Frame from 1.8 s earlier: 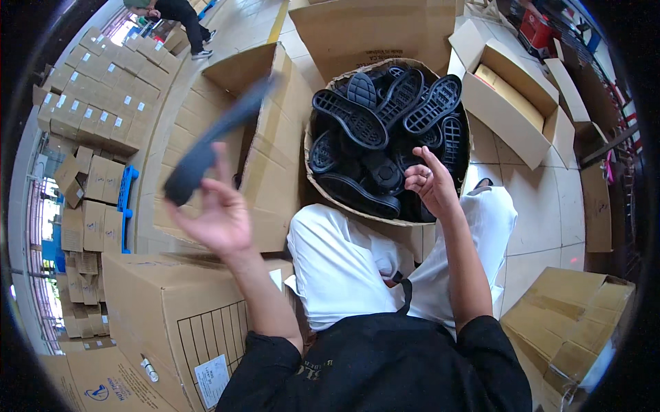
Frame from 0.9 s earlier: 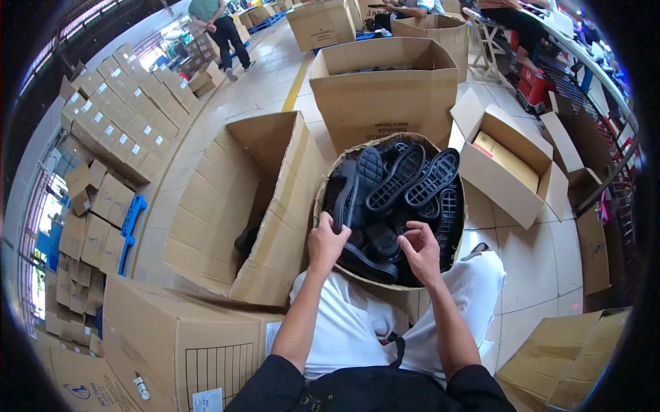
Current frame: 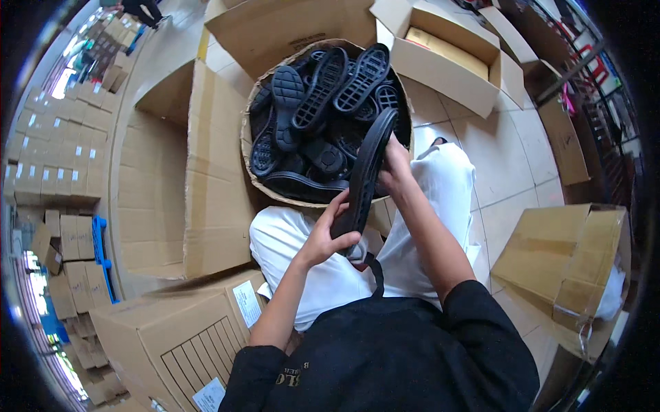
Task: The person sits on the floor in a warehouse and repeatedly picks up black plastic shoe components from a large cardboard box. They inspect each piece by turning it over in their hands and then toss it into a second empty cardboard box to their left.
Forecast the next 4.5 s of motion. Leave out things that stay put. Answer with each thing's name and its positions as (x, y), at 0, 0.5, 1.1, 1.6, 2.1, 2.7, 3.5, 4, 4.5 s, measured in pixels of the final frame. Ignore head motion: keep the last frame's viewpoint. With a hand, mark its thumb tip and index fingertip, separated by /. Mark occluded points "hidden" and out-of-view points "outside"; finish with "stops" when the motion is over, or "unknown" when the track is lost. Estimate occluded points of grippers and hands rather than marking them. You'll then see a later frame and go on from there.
black shoe sole: (366, 173) (321, 158) (207, 151) (177, 202) hidden hidden hidden hidden hidden
black shoe sole: (304, 186) (304, 186) (304, 186) (318, 186) (320, 169) (367, 155) (290, 151) (114, 176) hidden
left hand: (360, 239)/(349, 193) (259, 188)/(295, 154) (141, 221)/(174, 178) (293, 175)/(288, 159) (325, 184)/(321, 170) (357, 218)/(342, 179) (221, 188)/(256, 159) (109, 241)/(128, 181) (329, 152)/(338, 159)
right hand: (385, 123)/(373, 131) (384, 123)/(369, 121) (374, 121)/(360, 126) (367, 126)/(357, 133) (332, 170)/(332, 149) (405, 104)/(374, 110) (373, 119)/(357, 128) (377, 119)/(361, 122) (383, 120)/(371, 123)

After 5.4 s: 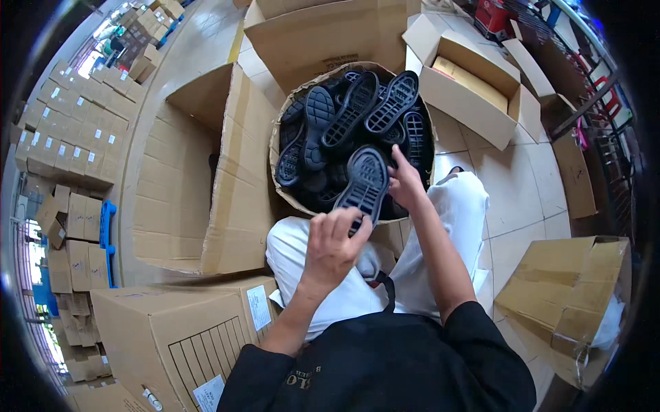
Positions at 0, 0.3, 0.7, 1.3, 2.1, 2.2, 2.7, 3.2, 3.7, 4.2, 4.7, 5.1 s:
black shoe sole: (363, 187) (395, 194) (409, 203) (319, 169) hidden hidden hidden hidden hidden hidden hidden hidden
black shoe sole: (415, 138) (415, 138) (415, 138) (415, 138) (415, 144) (415, 146) (418, 147) (379, 196) (391, 187) (360, 180) (232, 165) (198, 188)
left hand: (362, 239)/(371, 223) (386, 262)/(386, 231) (404, 265)/(415, 244) (267, 181)/(268, 170) (200, 190)/(218, 173) (213, 189)/(227, 174) (263, 187)/(271, 185) (360, 217)/(347, 176) (372, 256)/(367, 205) (344, 217)/(335, 169) (175, 201)/(218, 172) (177, 207)/(206, 176)
right hand: (395, 148)/(388, 155) (416, 139)/(408, 130) (398, 148)/(389, 140) (391, 146)/(378, 157) (389, 182)/(420, 173) (385, 196)/(417, 173) (400, 192)/(411, 174) (411, 160)/(402, 164) (418, 140)/(406, 146) (388, 151)/(387, 167) (391, 194)/(405, 169) (389, 205)/(409, 167)

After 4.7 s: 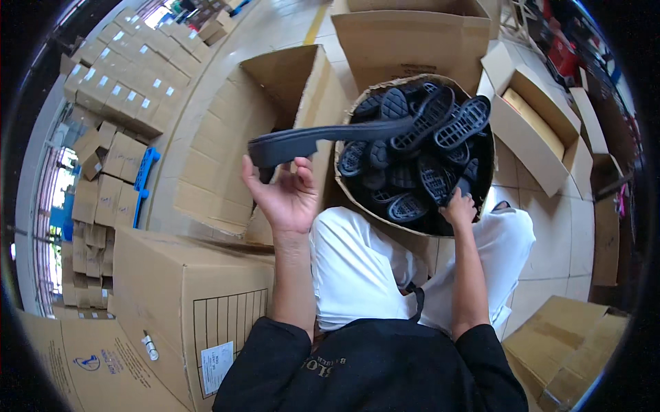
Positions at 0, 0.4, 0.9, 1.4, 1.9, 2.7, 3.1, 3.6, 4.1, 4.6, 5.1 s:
black shoe sole: (325, 138) (267, 153) hidden hidden hidden hidden hidden hidden hidden hidden hidden
black shoe sole: (467, 177) (462, 184) (454, 188) (448, 183) (447, 198) (419, 183) (393, 171) (237, 149) hidden hidden hidden
black shoe sole: (434, 180) (434, 180) (434, 180) (434, 180) (434, 180) hidden hidden (435, 182) (440, 182) (427, 193) (455, 222)
left hand: (243, 160)/(293, 143) (239, 167)/(276, 144) (312, 172)/(331, 166) (329, 179)/(341, 177) (415, 246)/(420, 216) (402, 204)/(401, 178) (333, 165)/(362, 167) (217, 164)/(247, 146) (394, 213)/(394, 206) (433, 248)/(421, 208) (439, 285)/(442, 229)
right hand: (441, 210)/(460, 190) (435, 221)/(463, 189) (425, 228)/(450, 187) (446, 181)/(448, 169) (498, 165)/(488, 153) (457, 169)/(449, 163) (453, 163)/(440, 166) (433, 214)/(456, 201) (440, 212)/(464, 200) (446, 176)/(430, 179) (463, 168)/(454, 158)

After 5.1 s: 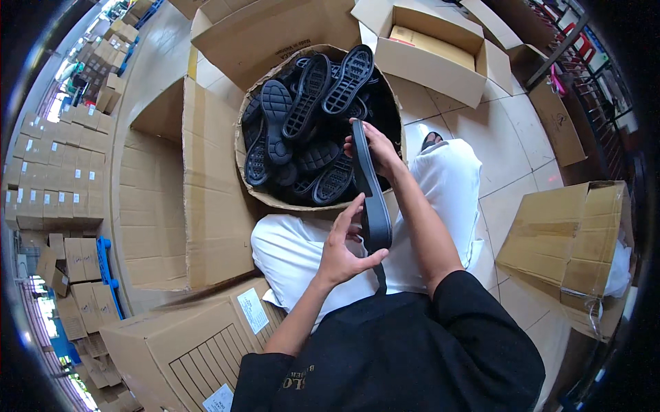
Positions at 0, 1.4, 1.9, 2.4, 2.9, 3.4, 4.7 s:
black shoe sole: (369, 185) (181, 248) stops
black shoe sole: (334, 179) (340, 176) (353, 144) (353, 148) (369, 168) (342, 177) hidden
left hand: (382, 253)/(359, 198) (179, 217)/(191, 198) (219, 204)/(224, 195) (344, 211)/(329, 179) (361, 244)/(350, 197) (349, 241)/(314, 171) (241, 205)/(249, 196)
right hand: (363, 125)/(351, 120) (335, 177)/(346, 176) (363, 160)/(371, 147) (380, 133)/(377, 110) (397, 110)/(392, 86) (357, 128)/(353, 120) (348, 105)/(354, 109)

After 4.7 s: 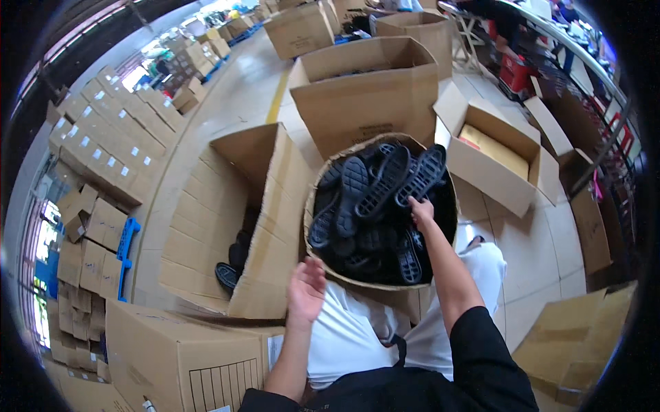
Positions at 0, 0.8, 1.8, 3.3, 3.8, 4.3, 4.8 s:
black shoe sole: (421, 175) (371, 203) (377, 247) hidden hidden hidden hidden
black shoe sole: hidden (409, 202) (409, 202) (416, 181) (424, 240) (377, 239) (341, 236)
left hand: (301, 265)/(310, 260) (365, 261)/(345, 228) (362, 281)/(354, 243) (269, 262)/(277, 255) (408, 317)/(398, 259) (375, 287)/(356, 240) (276, 251)/(304, 244)
right hand: (408, 198)/(413, 202) (379, 245)/(371, 236) (395, 207)/(387, 212) (429, 184)/(435, 181) (446, 179)/(437, 167) (406, 198)/(400, 198) (403, 198)/(390, 210)

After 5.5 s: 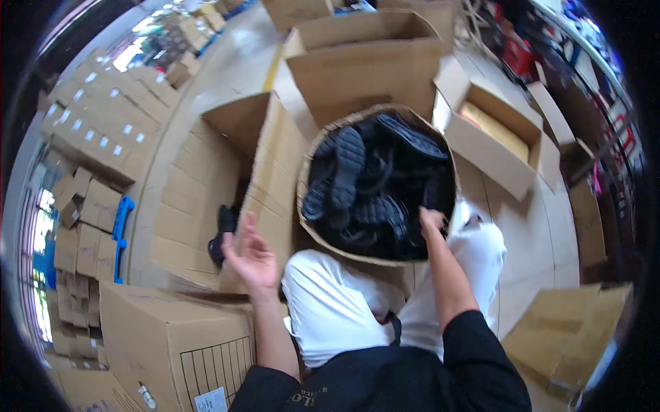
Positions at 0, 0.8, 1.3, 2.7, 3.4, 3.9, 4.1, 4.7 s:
black shoe sole: (432, 198) (380, 190) (410, 228) (205, 224) hidden hidden hidden hidden
black shoe sole: (396, 221) hidden hidden (400, 222) (396, 246) (382, 217) (409, 235) (404, 232)
left hand: (224, 236)/(242, 217) (392, 263)/(364, 215) (403, 300)/(399, 253) (192, 230)/(211, 208) (394, 249)/(395, 242) (405, 260)/(383, 214) (408, 278)/(404, 234) (409, 287)/(387, 225)
right hand: (420, 208)/(439, 215) (387, 189)/(375, 200) (418, 167)/(405, 157) (397, 238)/(416, 231) (403, 226)/(418, 238) (430, 169)/(420, 159) (422, 164)/(414, 158) (405, 177)/(394, 173)

